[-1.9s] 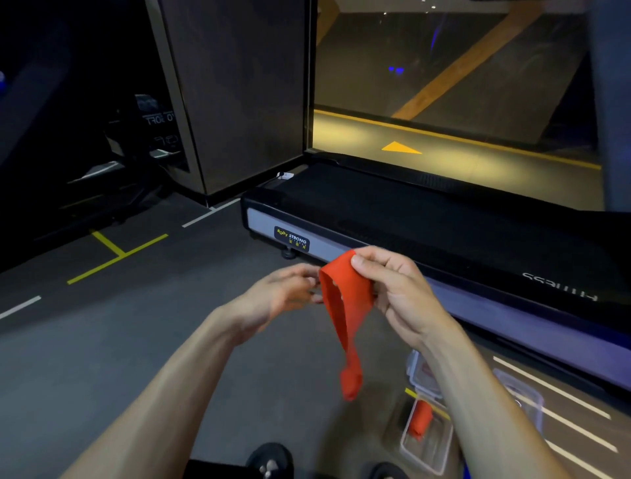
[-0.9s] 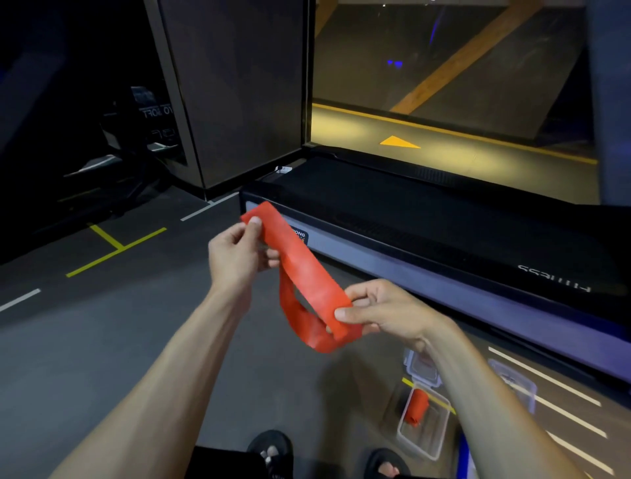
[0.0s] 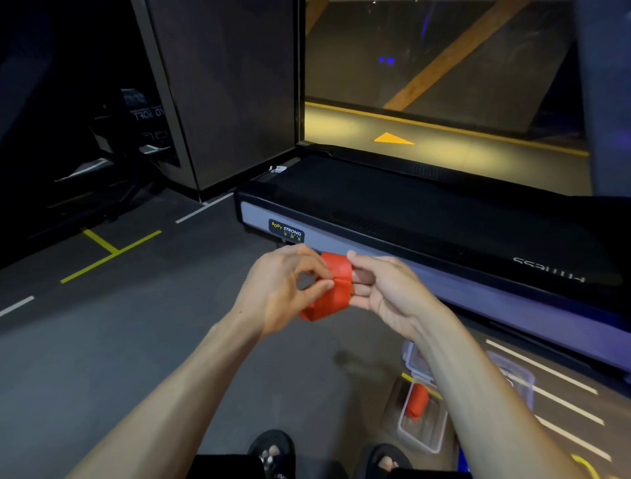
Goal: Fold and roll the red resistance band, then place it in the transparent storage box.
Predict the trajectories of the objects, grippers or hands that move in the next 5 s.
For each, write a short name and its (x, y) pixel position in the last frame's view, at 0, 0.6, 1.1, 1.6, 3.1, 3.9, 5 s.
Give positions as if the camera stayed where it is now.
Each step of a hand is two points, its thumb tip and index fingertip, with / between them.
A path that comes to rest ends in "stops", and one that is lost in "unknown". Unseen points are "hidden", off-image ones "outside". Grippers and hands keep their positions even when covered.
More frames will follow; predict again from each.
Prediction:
red resistance band: (333, 286) (322, 333) (330, 312) (328, 323) (338, 327) (334, 333) (329, 328)
left hand: (332, 282)/(331, 281) (325, 278)/(324, 275) (323, 287)/(323, 291) (325, 284)/(330, 284) (330, 273)/(334, 263) (329, 277)/(334, 272) (342, 277)/(346, 296)
right hand: (344, 255)/(330, 269) (336, 280)/(334, 274) (342, 273)/(339, 270) (346, 273)/(343, 271) (346, 275)/(345, 257) (345, 280)/(345, 271) (347, 270)/(345, 267)

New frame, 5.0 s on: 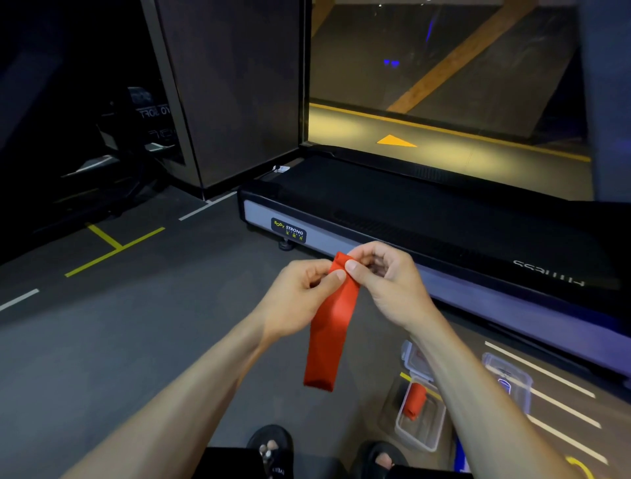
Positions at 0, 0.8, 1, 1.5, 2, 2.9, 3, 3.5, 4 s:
red resistance band: (330, 321) (328, 311) (323, 315) (319, 314) (312, 324) (313, 322) (312, 323) (310, 326) (307, 323)
left hand: (343, 272)/(347, 290) (337, 271)/(331, 295) (337, 266)/(334, 293) (334, 278)/(314, 299) (335, 282)/(329, 304) (336, 289)/(330, 306) (338, 288)/(333, 306) (339, 289)/(336, 307) (331, 291)/(324, 308)
right hand: (349, 265)/(347, 262) (345, 266)/(342, 265) (342, 264)/(341, 264) (340, 280)/(337, 273) (341, 278)/(340, 280) (336, 290)/(349, 281) (334, 291)/(343, 279) (331, 296)/(334, 286) (333, 289)/(328, 290)

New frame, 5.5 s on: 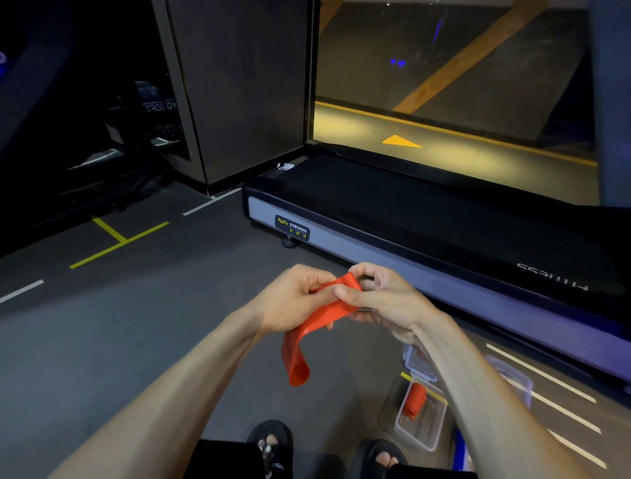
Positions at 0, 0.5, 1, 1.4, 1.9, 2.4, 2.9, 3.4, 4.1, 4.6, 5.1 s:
left hand: (346, 286)/(342, 307) (339, 283)/(334, 302) (336, 285)/(327, 306) (339, 286)/(330, 304) (341, 284)/(333, 306) (334, 291)/(322, 311) (336, 286)/(331, 309) (340, 285)/(336, 308) (330, 283)/(320, 305) (334, 282)/(330, 302) (333, 284)/(325, 303)
right hand: (333, 291)/(342, 281) (338, 278)/(332, 281) (346, 285)/(349, 284) (340, 294)/(355, 287) (328, 296)/(335, 288) (347, 286)/(342, 288) (340, 299)/(351, 291) (325, 297)/(343, 288) (345, 281)/(344, 284) (330, 289)/(344, 283) (338, 284)/(331, 287)

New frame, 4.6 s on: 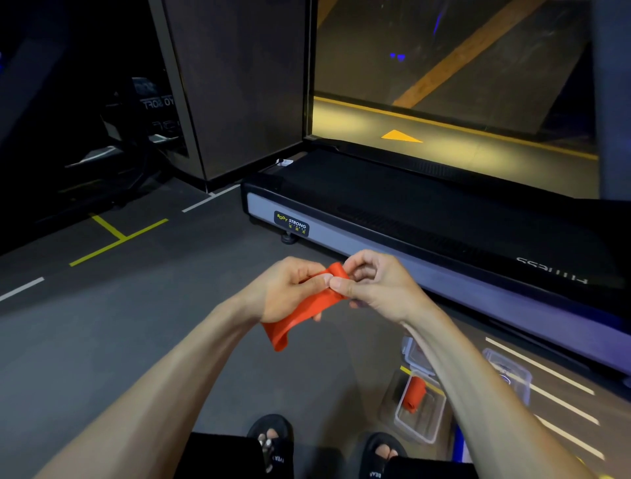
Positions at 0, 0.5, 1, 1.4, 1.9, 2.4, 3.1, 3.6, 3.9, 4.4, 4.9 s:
red resistance band: (308, 307) (307, 307) (315, 302) (315, 306) (316, 307) (321, 304) (327, 295) (326, 293) (329, 295) (325, 300) (359, 287)
left hand: (332, 276)/(328, 296) (331, 278)/(324, 297) (330, 280)/(319, 297) (332, 278)/(324, 296) (335, 283)/(317, 305) (333, 281)/(314, 302) (328, 284)/(316, 308) (329, 282)/(325, 306) (331, 288)/(319, 312) (323, 295)/(323, 315) (352, 293)/(355, 299)
right hand: (329, 283)/(342, 277) (337, 278)/(329, 281) (339, 285)/(354, 278) (326, 294)/(346, 278) (339, 284)/(333, 293) (330, 293)/(349, 286) (334, 278)/(336, 282) (324, 291)/(340, 282) (314, 310)/(331, 286) (331, 290)/(333, 298) (368, 290)/(362, 284)

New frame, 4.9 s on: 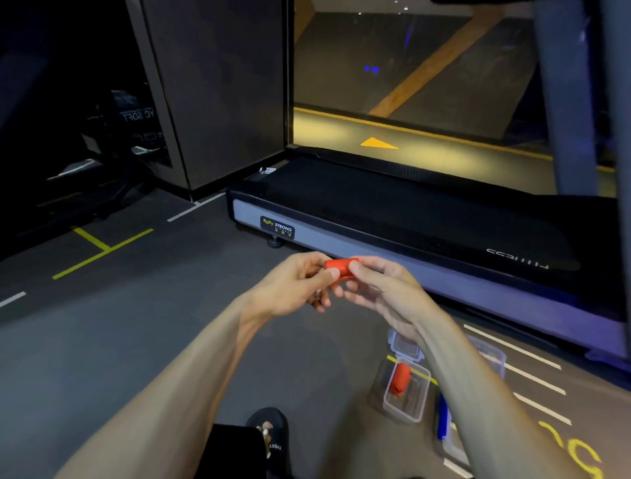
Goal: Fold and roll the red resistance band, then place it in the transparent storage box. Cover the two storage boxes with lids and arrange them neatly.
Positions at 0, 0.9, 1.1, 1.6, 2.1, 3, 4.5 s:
red resistance band: (341, 268) (399, 252) (391, 259) (386, 295) (397, 360) (402, 376) (401, 378)
left hand: (335, 273)/(338, 278) (398, 269)/(389, 256) (395, 277)/(382, 264) (397, 313)/(394, 288) (401, 372)/(399, 354) (397, 370)/(397, 361) (393, 342)/(392, 347)
right hand: (349, 269)/(344, 266) (404, 245)/(387, 252) (394, 249)/(387, 257) (386, 286)/(383, 292) (396, 359)/(399, 358) (416, 381)/(418, 377) (422, 367)/(416, 353)

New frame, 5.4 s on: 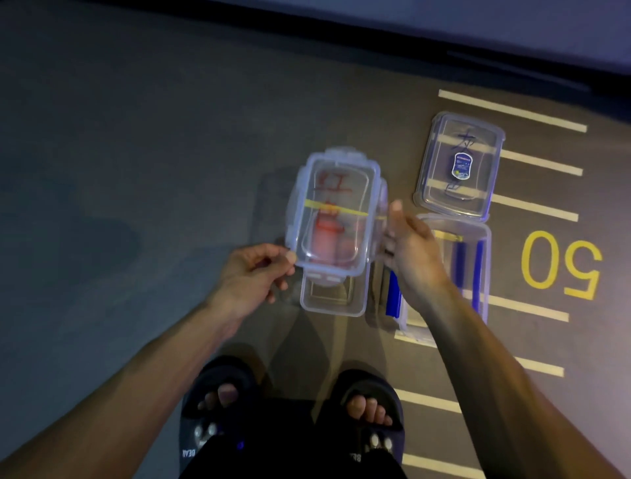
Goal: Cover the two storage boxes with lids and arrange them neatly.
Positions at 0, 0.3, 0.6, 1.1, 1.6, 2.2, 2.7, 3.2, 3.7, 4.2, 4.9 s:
red resistance band: (324, 240) (324, 240) (324, 240) (324, 240) (324, 240) (324, 240) (324, 240) (324, 240) (307, 233) (318, 232) (295, 220)
small clear storage box: (335, 272) (335, 272) (335, 272) (335, 272) (335, 272) (335, 272) (335, 272) (338, 267) (315, 253) (305, 253) (300, 243)
small clear lid with red writing: (336, 215) (339, 260) (338, 260) (338, 262) (337, 263) (337, 261) (337, 262) (338, 262) (315, 247) (304, 250) (301, 236)
large clear lid with blue sticker: (460, 166) (460, 166) (460, 166) (460, 166) (460, 166) (460, 166) (460, 166) (460, 166) (460, 166) (460, 166) (475, 160)
left hand: (292, 258)/(293, 262) (283, 258)/(284, 256) (320, 213)/(323, 202) (318, 216)/(324, 207) (317, 217)/(308, 230) (315, 215)/(315, 215) (317, 215)/(335, 212) (327, 325)/(309, 244) (306, 304)/(293, 233) (325, 210)/(337, 204) (420, 169)/(421, 178)
right hand: (391, 206)/(369, 214) (378, 255)/(371, 261) (379, 251)/(375, 254) (375, 229)/(369, 225) (373, 239)/(372, 240) (368, 244)/(368, 244) (366, 244)/(365, 244) (368, 244)/(365, 241) (348, 262)/(341, 247) (437, 217)/(431, 205) (512, 194)/(509, 193)

